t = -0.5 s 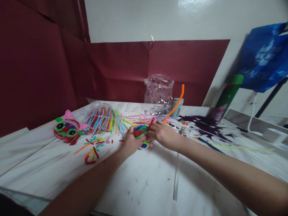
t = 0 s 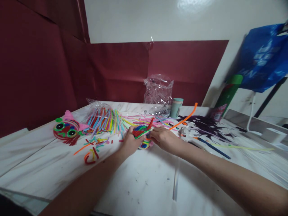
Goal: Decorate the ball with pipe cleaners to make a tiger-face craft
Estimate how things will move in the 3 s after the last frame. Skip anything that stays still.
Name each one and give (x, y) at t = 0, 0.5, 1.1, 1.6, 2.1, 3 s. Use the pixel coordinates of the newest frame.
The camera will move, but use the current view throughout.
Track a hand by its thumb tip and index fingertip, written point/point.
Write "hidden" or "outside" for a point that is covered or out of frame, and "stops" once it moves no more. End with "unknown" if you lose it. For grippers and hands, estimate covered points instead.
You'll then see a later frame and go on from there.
long orange pipe cleaner: (179, 124) (176, 128) (174, 128) (181, 142) (181, 143) (182, 132)
left hand: (145, 136)/(139, 128) (146, 138)/(139, 127) (143, 136)/(139, 127) (140, 132)/(138, 126) (143, 135)/(139, 127) (147, 139)/(140, 125)
right hand: (151, 139)/(151, 140) (151, 140)/(151, 143) (151, 140)/(149, 142) (152, 140)/(151, 142) (152, 140)/(153, 143) (162, 135)/(159, 138)

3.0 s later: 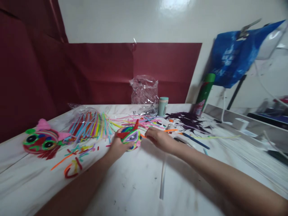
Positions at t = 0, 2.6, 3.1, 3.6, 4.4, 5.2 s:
multicolored pipe-cleaner ball: (130, 137) (138, 142) (139, 143) (130, 140) (135, 139) (136, 139)
long orange pipe cleaner: (166, 131) (205, 130) stops
white hot glue gun: (170, 129) (171, 135) (171, 133) (172, 131) (161, 149) (161, 150)
left hand: (134, 142)/(128, 128) (141, 152)/(135, 132) (144, 154)/(135, 132) (133, 140)/(131, 134) (138, 146)/(130, 129) (139, 146)/(132, 129)
right hand: (149, 136)/(146, 139) (181, 139)/(176, 136) unknown

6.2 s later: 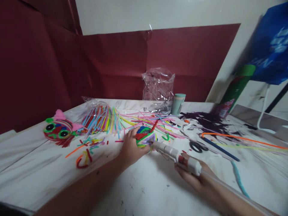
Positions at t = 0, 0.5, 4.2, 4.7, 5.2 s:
white hot glue gun: (178, 157) (179, 156) hidden (184, 143) (184, 143)
short orange pipe cleaner: (74, 151) (74, 151) (74, 151) (65, 152) (147, 139)
right hand: (177, 166)/(177, 171) (177, 165)/(179, 170) (81, 146)/(80, 151) (71, 154)/(63, 159) (147, 140)/(153, 144)

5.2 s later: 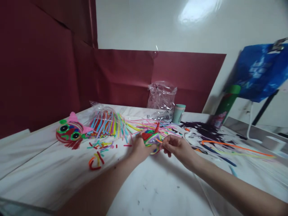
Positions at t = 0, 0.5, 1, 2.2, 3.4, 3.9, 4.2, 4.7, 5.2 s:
short orange pipe cleaner: (159, 142) (161, 143) (162, 145) (162, 147) (162, 150) (162, 150) (162, 150) (162, 147) (162, 146)
left hand: (155, 145)/(152, 133) (155, 146)/(149, 131) (156, 148)/(149, 131) (152, 138)/(149, 131) unknown
right hand: (161, 142)/(165, 146) (165, 146)/(167, 150) (166, 149)/(168, 152) (165, 151)/(161, 148) (167, 143)/(166, 143) (169, 143)/(167, 142) (166, 146)/(168, 151) (163, 152)/(163, 151) (164, 150)/(163, 152)

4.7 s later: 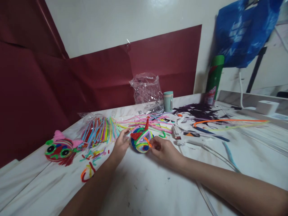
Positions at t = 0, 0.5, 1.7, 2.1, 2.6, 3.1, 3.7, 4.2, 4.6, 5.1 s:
short orange pipe cleaner: (149, 143) (148, 143) (146, 143) (148, 145) (150, 145) (152, 143) (155, 141) (155, 143) (155, 141) (152, 141)
left hand: (131, 140)/(130, 129) (143, 143)/(134, 130) (144, 146)/(136, 130) (143, 144)/(137, 131) (143, 144)/(138, 131) (145, 145)/(139, 131) (145, 145)/(139, 131) (145, 144)/(138, 130) (145, 143)/(138, 130) (147, 146)/(138, 129)
right hand: (150, 148)/(150, 148) (151, 146)/(151, 149) (152, 146)/(148, 148) (151, 146)/(148, 148) (152, 144)/(152, 148) (151, 145)/(152, 149) (151, 143)/(153, 148) (152, 144)/(153, 151) (150, 142)/(156, 153) (155, 140)/(157, 148)

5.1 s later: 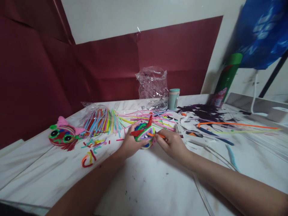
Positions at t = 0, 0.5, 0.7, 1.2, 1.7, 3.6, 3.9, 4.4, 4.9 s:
short orange pipe cleaner: (154, 136) (155, 129) (149, 136) (149, 144) (150, 148) (151, 135) (151, 137) (154, 136) (156, 136)
left hand: (147, 140)/(141, 123) (130, 130)/(130, 129) (141, 135)/(140, 142) (147, 142)/(144, 148) (144, 144)/(141, 153) (148, 139)/(141, 124) (151, 141)/(143, 125) (151, 142)/(144, 125) (147, 136)/(142, 125)
right hand: (157, 135)/(158, 143) (156, 130)/(154, 135) (155, 138)/(151, 140) (151, 146)/(148, 144) (155, 145)/(153, 150) (152, 133)/(155, 137) (154, 134)/(156, 139) (154, 136)/(154, 139) (154, 135)/(156, 138)

